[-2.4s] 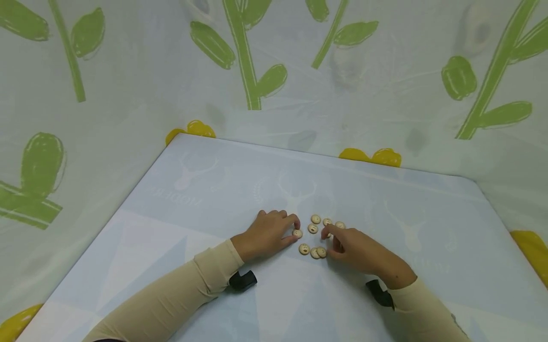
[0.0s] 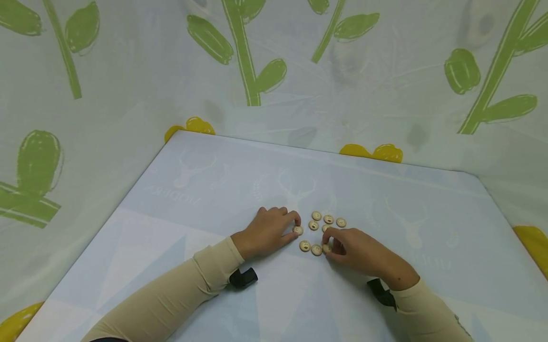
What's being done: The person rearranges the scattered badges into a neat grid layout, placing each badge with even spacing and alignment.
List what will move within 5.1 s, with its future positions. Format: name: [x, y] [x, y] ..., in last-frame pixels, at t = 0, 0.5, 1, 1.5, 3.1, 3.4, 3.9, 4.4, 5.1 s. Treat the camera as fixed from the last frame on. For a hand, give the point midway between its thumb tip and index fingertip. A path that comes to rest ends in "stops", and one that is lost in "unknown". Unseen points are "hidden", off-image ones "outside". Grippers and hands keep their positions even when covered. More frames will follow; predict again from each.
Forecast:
round cream badge: [326, 249] [327, 248] [326, 249] [326, 248] hidden [326, 246] [330, 237] [331, 233] [337, 232]

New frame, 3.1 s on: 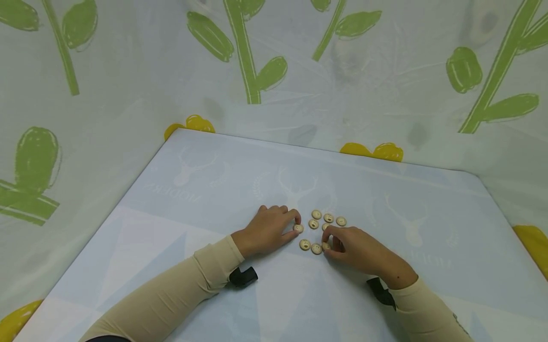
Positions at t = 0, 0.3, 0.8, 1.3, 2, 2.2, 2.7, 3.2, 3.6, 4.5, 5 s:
round cream badge: hidden [326, 246] [330, 236] [331, 232] [338, 231] [338, 231] [338, 231] [339, 231] [339, 231] hidden hidden

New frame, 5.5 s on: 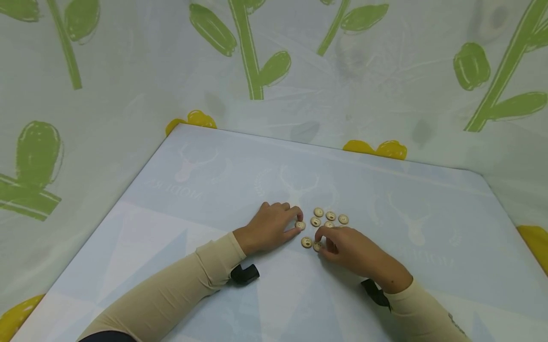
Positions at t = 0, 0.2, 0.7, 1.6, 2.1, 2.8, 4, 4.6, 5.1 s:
round cream badge: [318, 246] [318, 246] [318, 247] [320, 248] [317, 237] [313, 233] stops
right hand: [317, 249] [316, 251] [316, 252] [319, 249] [316, 239] [312, 235] [309, 242] [306, 246] [306, 247]

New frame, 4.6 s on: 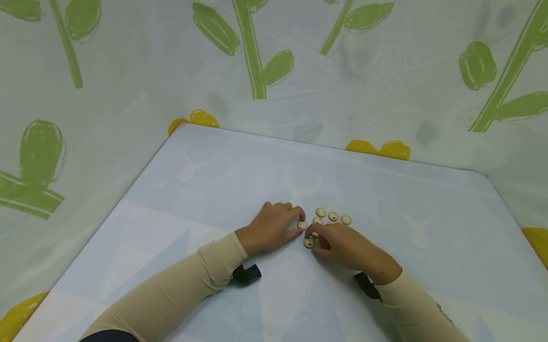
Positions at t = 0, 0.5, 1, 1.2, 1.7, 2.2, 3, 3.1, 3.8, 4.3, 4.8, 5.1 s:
round cream badge with dark spot: [308, 242] [309, 244] [311, 246] [312, 246] [314, 247] [314, 247] [316, 249] [316, 250] [321, 246] [325, 241] stops
right hand: [309, 247] [309, 247] [311, 248] [312, 249] [315, 249] [315, 250] [316, 251] [317, 251] [321, 249] [326, 244] stops

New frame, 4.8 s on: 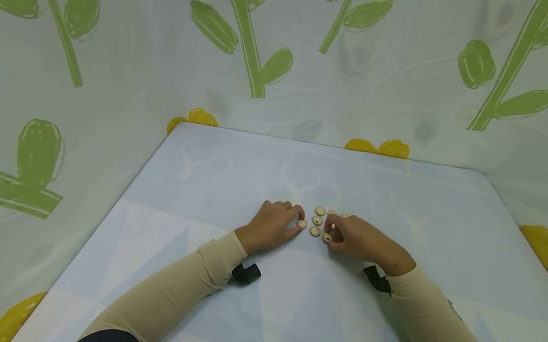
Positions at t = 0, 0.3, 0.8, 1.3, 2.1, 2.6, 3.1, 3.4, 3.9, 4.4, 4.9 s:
round cream badge: [301, 224] [302, 224] [302, 224] [302, 225] [302, 224] [303, 224] [303, 225] [302, 224] [305, 223] [321, 230] [335, 234]
left hand: [302, 225] [302, 225] [302, 225] [302, 225] [303, 225] [302, 225] [303, 225] [302, 226] [303, 225] [320, 232] [334, 235]
right hand: [328, 240] [328, 240] [328, 240] [328, 239] [336, 231] [342, 230] [342, 231] [343, 231] [344, 229] [345, 228] [349, 229]

